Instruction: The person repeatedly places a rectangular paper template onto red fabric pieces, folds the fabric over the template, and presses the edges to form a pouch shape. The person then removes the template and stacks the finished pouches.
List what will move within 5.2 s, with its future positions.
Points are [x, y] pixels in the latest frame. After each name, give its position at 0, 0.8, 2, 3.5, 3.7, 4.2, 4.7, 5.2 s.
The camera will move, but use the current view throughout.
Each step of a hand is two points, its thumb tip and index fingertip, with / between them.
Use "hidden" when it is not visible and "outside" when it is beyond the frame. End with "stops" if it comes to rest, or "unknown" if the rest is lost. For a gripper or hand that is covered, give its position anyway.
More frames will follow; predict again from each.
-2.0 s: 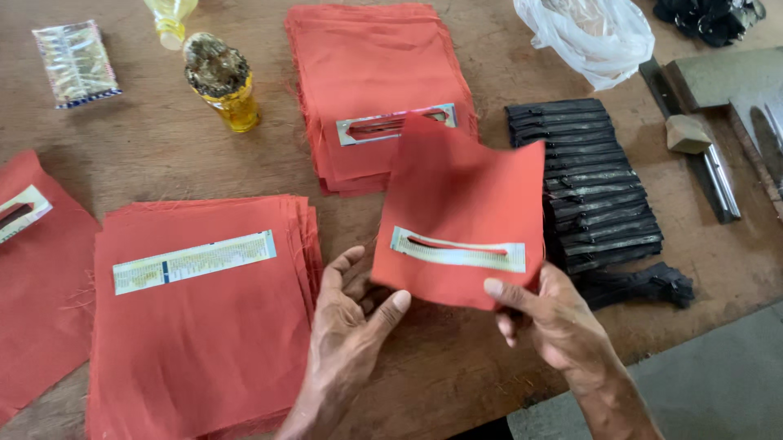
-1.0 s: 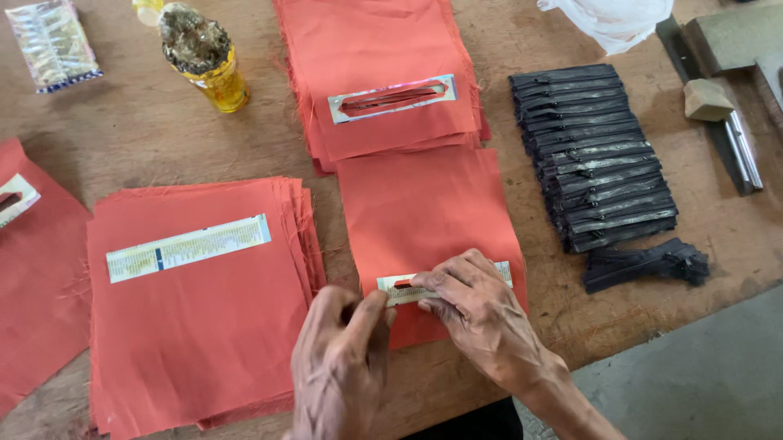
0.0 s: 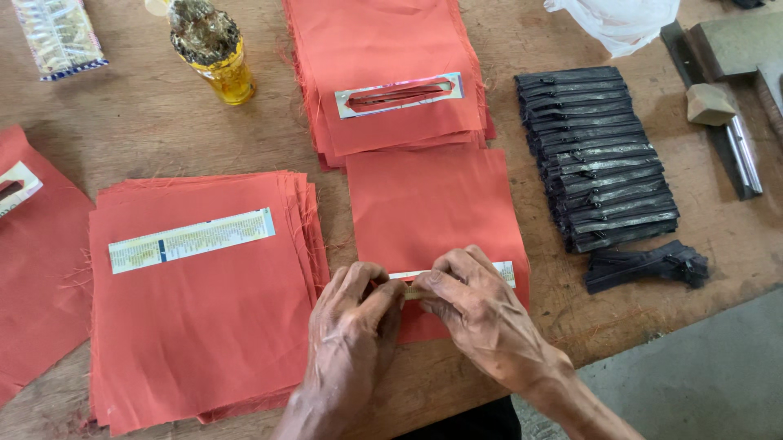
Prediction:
red fabric piece with paper strip: [437, 240] [439, 241] [440, 244] [435, 247] [430, 246] [439, 242] [475, 286] [435, 244]
left hand: [401, 298]/[401, 288] [382, 321]/[403, 291] [404, 309]/[403, 301] [391, 299]/[381, 285] [381, 302]/[378, 277] [378, 291]/[370, 281] [422, 331]/[406, 312] [381, 295]/[391, 274]
right hand: [432, 305]/[415, 280] [447, 319]/[421, 292] [449, 326]/[425, 298] [520, 317]/[490, 289] [531, 316]/[493, 293] [553, 309]/[535, 275] [575, 301]/[591, 270] [549, 276]/[552, 252]

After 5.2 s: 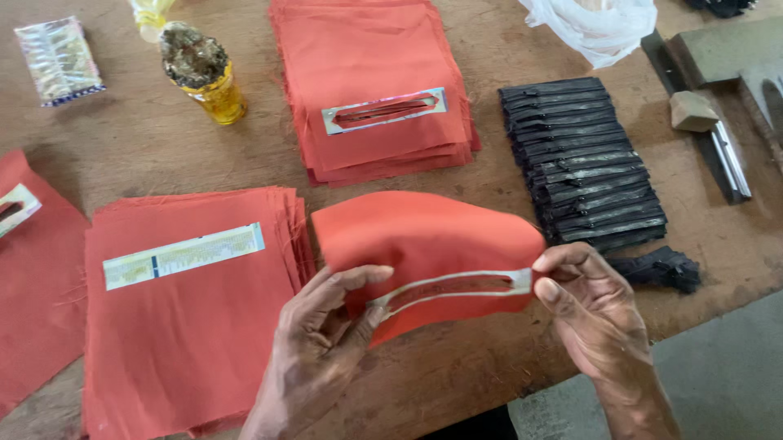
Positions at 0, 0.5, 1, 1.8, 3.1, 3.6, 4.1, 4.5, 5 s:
red fabric piece with paper strip: [426, 254] [448, 274] [431, 266] [419, 253] [402, 266] [394, 268] [382, 265] [393, 258] [421, 276]
left hand: [373, 307]/[381, 285] [377, 296]/[388, 286] [380, 309]/[364, 284] [362, 302]/[342, 272] [335, 299]/[308, 263] [277, 317]/[327, 261] [400, 338]/[373, 281] [426, 312]/[405, 272] [404, 308]/[379, 274]
right hand: [540, 284]/[543, 260] [532, 283]/[539, 266] [519, 289]/[526, 275] [493, 299]/[512, 249] [487, 289]/[471, 255] [472, 293]/[471, 244] [443, 304]/[455, 277] [441, 325]/[447, 278] [478, 328]/[476, 294]

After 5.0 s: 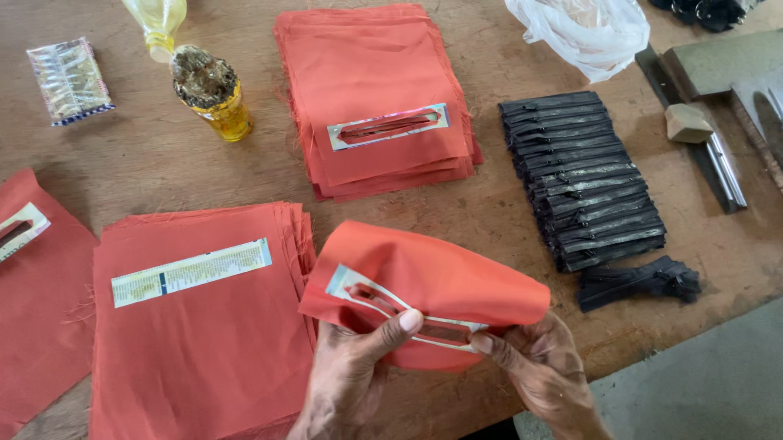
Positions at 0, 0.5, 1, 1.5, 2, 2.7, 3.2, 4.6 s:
red fabric piece with paper strip: [426, 288] [431, 295] [446, 299] [453, 46] [383, 90] [376, 93] stops
left hand: [409, 320]/[384, 286] [380, 304]/[378, 267] [380, 320]/[346, 261] [339, 142]/outside [340, 141]/[319, 78] [366, 292]/[380, 265] [388, 290]/[387, 278] [372, 303]/[373, 308]
right hand: [482, 339]/[479, 305] [509, 331]/[509, 279] [568, 321]/[534, 298] [626, 96]/[658, 34] [453, 171]/[439, 135] [446, 264]/[413, 249] [432, 299]/[390, 272] [452, 298]/[384, 286]

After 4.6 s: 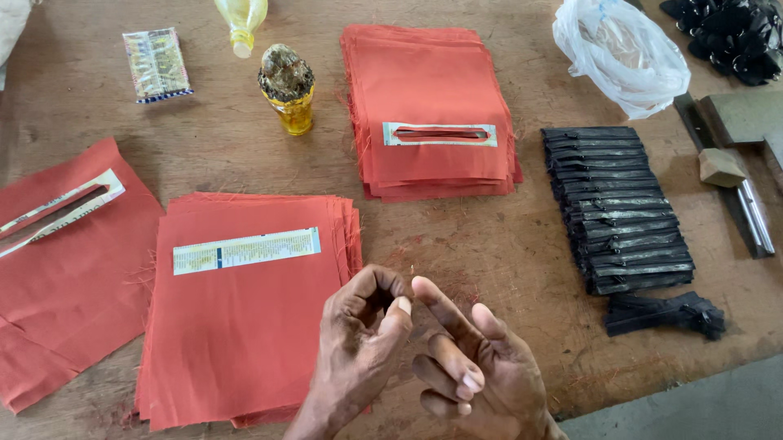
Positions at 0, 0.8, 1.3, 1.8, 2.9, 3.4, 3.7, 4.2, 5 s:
red fabric piece with paper strip: [245, 308] [245, 308] [245, 308] [245, 308] [245, 308] [245, 308] [252, 308] [247, 304] [460, 324]
left hand: [403, 303]/[403, 307] [420, 294]/[422, 282] [404, 300]/[401, 297] [420, 299]/[420, 292] [415, 343]/[412, 355] [363, 326]/[344, 312] [328, 312]/[327, 308] [195, 303]/[196, 305] [413, 315]/[351, 254]
right hand: [481, 307]/[416, 287] [489, 305]/[426, 278] [474, 324]/[413, 291] [495, 308]/[436, 281] [471, 340]/[446, 333] [440, 323]/[430, 313] [390, 331]/[377, 305] [371, 323]/[352, 289] [505, 314]/[494, 286]

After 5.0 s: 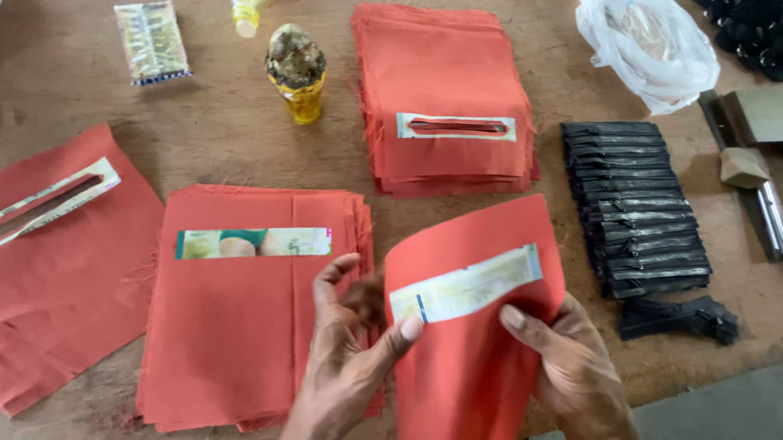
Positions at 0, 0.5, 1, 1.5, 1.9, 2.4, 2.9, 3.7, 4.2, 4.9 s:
red fabric piece with paper strip: [472, 328] [489, 351] [477, 357] stops
left hand: [424, 318]/[359, 251] [443, 321]/[400, 249] [423, 310]/[410, 252] [428, 307]/[431, 296] [423, 318]/[432, 304] [426, 322]/[437, 304] [422, 329]/[434, 311] [427, 331]/[433, 321] [436, 297]/[423, 275] [437, 300]/[414, 274]
right hand: [515, 315]/[504, 285] [525, 327]/[530, 308] [458, 309]/[457, 293] [465, 312]/[451, 291] [470, 326]/[450, 301] [473, 327]/[450, 304] [473, 328]/[451, 307] [474, 337]/[453, 308] [476, 335]/[451, 303] [498, 335]/[475, 302]

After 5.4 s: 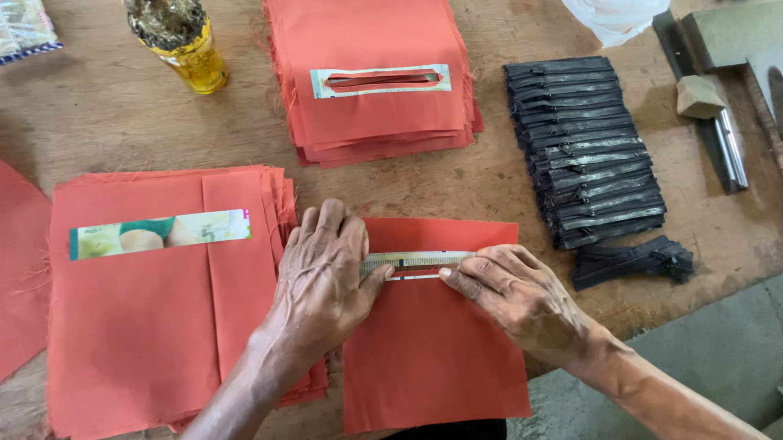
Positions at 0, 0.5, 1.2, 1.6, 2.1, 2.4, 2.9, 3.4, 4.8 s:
red fabric piece with paper strip: [433, 323] [430, 322] [431, 320] [431, 321] [428, 330] [380, 128] [410, 239] [411, 236] [425, 233]
left hand: [387, 271]/[362, 250] [383, 271]/[359, 254] [357, 283]/[357, 243] [412, 408]/[420, 381] outside/[545, 390] [476, 384]/[437, 277] [374, 273]/[337, 225] [362, 311]/[369, 287] [389, 300]/[390, 290]
right hand: [468, 299]/[446, 270] [500, 292]/[473, 268] [480, 266]/[496, 235] [424, 243]/[414, 207] [383, 245]/[355, 218] [590, 124]/[606, 74] [477, 280]/[485, 262] [405, 305]/[396, 286] [426, 300]/[408, 285]

